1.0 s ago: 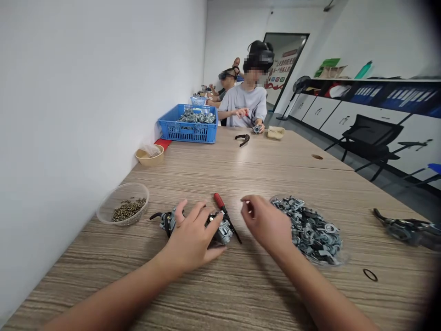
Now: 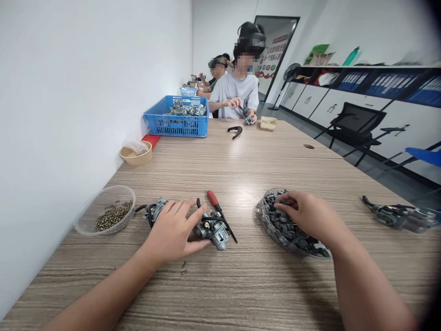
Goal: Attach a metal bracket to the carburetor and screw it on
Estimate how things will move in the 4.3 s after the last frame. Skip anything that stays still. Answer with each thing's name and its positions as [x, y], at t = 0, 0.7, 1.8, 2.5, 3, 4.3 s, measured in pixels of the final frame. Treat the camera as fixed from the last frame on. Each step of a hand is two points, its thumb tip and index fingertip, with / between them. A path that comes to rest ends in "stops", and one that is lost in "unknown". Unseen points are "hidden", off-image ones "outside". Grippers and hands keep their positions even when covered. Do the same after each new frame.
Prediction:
silver carburetor with black hose: [210, 230] [214, 234] [211, 235] [209, 237] [208, 239] [207, 242]
left hand: [208, 238]/[206, 209] [221, 250]/[222, 225] [221, 246]/[221, 230] [223, 247]/[225, 233] [221, 245]/[223, 233] [221, 249]/[222, 233]

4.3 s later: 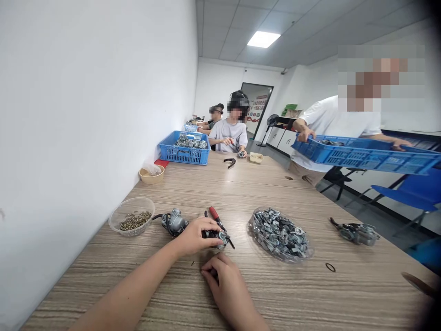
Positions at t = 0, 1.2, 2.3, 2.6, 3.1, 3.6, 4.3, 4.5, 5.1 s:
small metal bracket with lever: [223, 237] [220, 239] [221, 240] [222, 240] [223, 237] [224, 240] [226, 243] [230, 249] [231, 252]
small brass screw: hidden [238, 257] [225, 233] [227, 231] [229, 232] [230, 237] [231, 237] [233, 240] [233, 244]
left hand: [224, 245]/[224, 235] [221, 246]/[222, 237] [223, 246]/[225, 237] [224, 246]/[226, 237] [224, 245]/[224, 232] [225, 247]/[225, 236] [227, 250]/[228, 241] [228, 254]/[230, 247] [230, 255]/[232, 251]
right hand: [208, 271]/[203, 275] [240, 256]/[240, 253] [228, 233]/[238, 231] [230, 233]/[242, 230] [235, 237]/[253, 248] [236, 241]/[256, 250] [235, 241]/[243, 234] [235, 245]/[239, 226] [235, 250]/[238, 241]

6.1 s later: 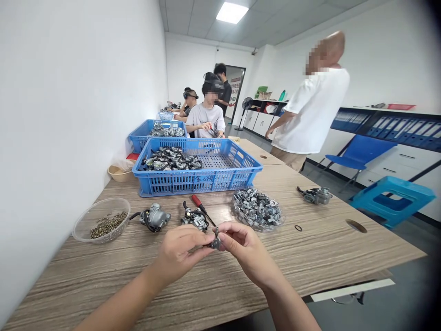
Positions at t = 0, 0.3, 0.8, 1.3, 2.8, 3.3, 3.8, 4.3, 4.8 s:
small metal bracket with lever: [216, 243] [217, 246] [208, 229] [201, 217] [213, 205] [204, 225] [201, 227] stops
small brass screw: hidden hidden hidden [178, 252] hidden [189, 210] [195, 219] [194, 218] [195, 224]
left hand: [212, 248]/[215, 241] [215, 251]/[220, 240] [208, 236]/[212, 223] [199, 221]/[201, 213] [181, 251]/[178, 255] [186, 215]/[188, 216] [192, 223]/[197, 222] [192, 223]/[197, 222] [192, 231]/[198, 225]
right hand: [217, 237]/[214, 232] [220, 240]/[218, 245] [213, 231]/[211, 221] [203, 219]/[207, 219] [215, 209]/[217, 211] [205, 230]/[210, 229] [204, 235]/[208, 233] stops

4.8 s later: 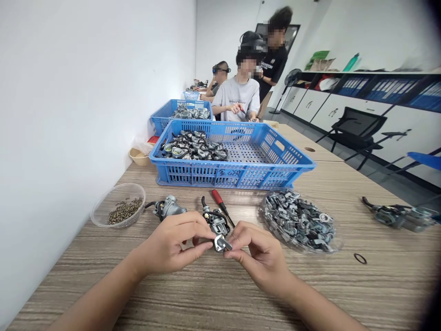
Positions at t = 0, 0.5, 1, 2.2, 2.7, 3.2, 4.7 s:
silver carburetor with black hose: [216, 223] [216, 223] [216, 223] [214, 227] [213, 232] [212, 235] [213, 238]
small metal bracket with lever: [221, 243] [222, 232] [225, 237] [232, 227] [228, 225] [229, 227] [228, 233]
left hand: [209, 244]/[218, 239] [213, 238]/[220, 233] [216, 237]/[220, 233] [222, 253]/[217, 216] [225, 250]/[220, 215] [224, 254]/[218, 217] [224, 257]/[219, 222]
right hand: [225, 252]/[230, 254] [224, 240]/[228, 239] [222, 246]/[221, 225] [230, 228]/[225, 220] [225, 230]/[221, 219] [226, 235]/[223, 224] [227, 241]/[224, 229]

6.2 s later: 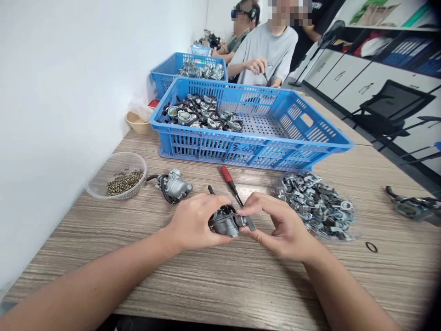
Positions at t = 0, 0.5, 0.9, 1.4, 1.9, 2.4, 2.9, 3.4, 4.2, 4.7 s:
small metal bracket with lever: [244, 222] [242, 224] [240, 218] [240, 215] [238, 218] [231, 228] [233, 227] stops
red-handled screwdriver: [232, 186] [232, 186] [232, 186] [232, 186] [232, 186] [232, 186] [232, 186] [223, 182] [224, 176] hidden
left hand: [234, 233]/[230, 206] [228, 228]/[229, 206] [227, 222]/[227, 203] [231, 226]/[230, 200] [232, 227]/[233, 209] [225, 228]/[228, 222] [227, 229]/[225, 225] [231, 235]/[223, 226] stops
right hand: [242, 229]/[239, 217] [237, 231]/[238, 219] [235, 222]/[235, 214] [236, 220]/[239, 212] [235, 224]/[242, 217] [226, 241]/[234, 227] [228, 183]/[239, 168] [222, 178]/[218, 170] [224, 175]/[219, 169] unknown

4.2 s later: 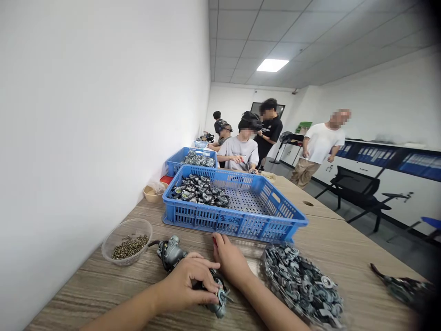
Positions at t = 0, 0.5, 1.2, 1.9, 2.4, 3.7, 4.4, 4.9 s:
red-handled screwdriver: [216, 245] [267, 261] [234, 255] [231, 257] [223, 261] [234, 268] [238, 260] [238, 268]
right hand: [217, 244]/[212, 238] [289, 223]/[280, 226] [249, 236]/[245, 237] [242, 241]/[239, 239] [239, 258]/[226, 250] [232, 267]/[244, 262] [238, 253]/[242, 249] [237, 269]/[243, 262]

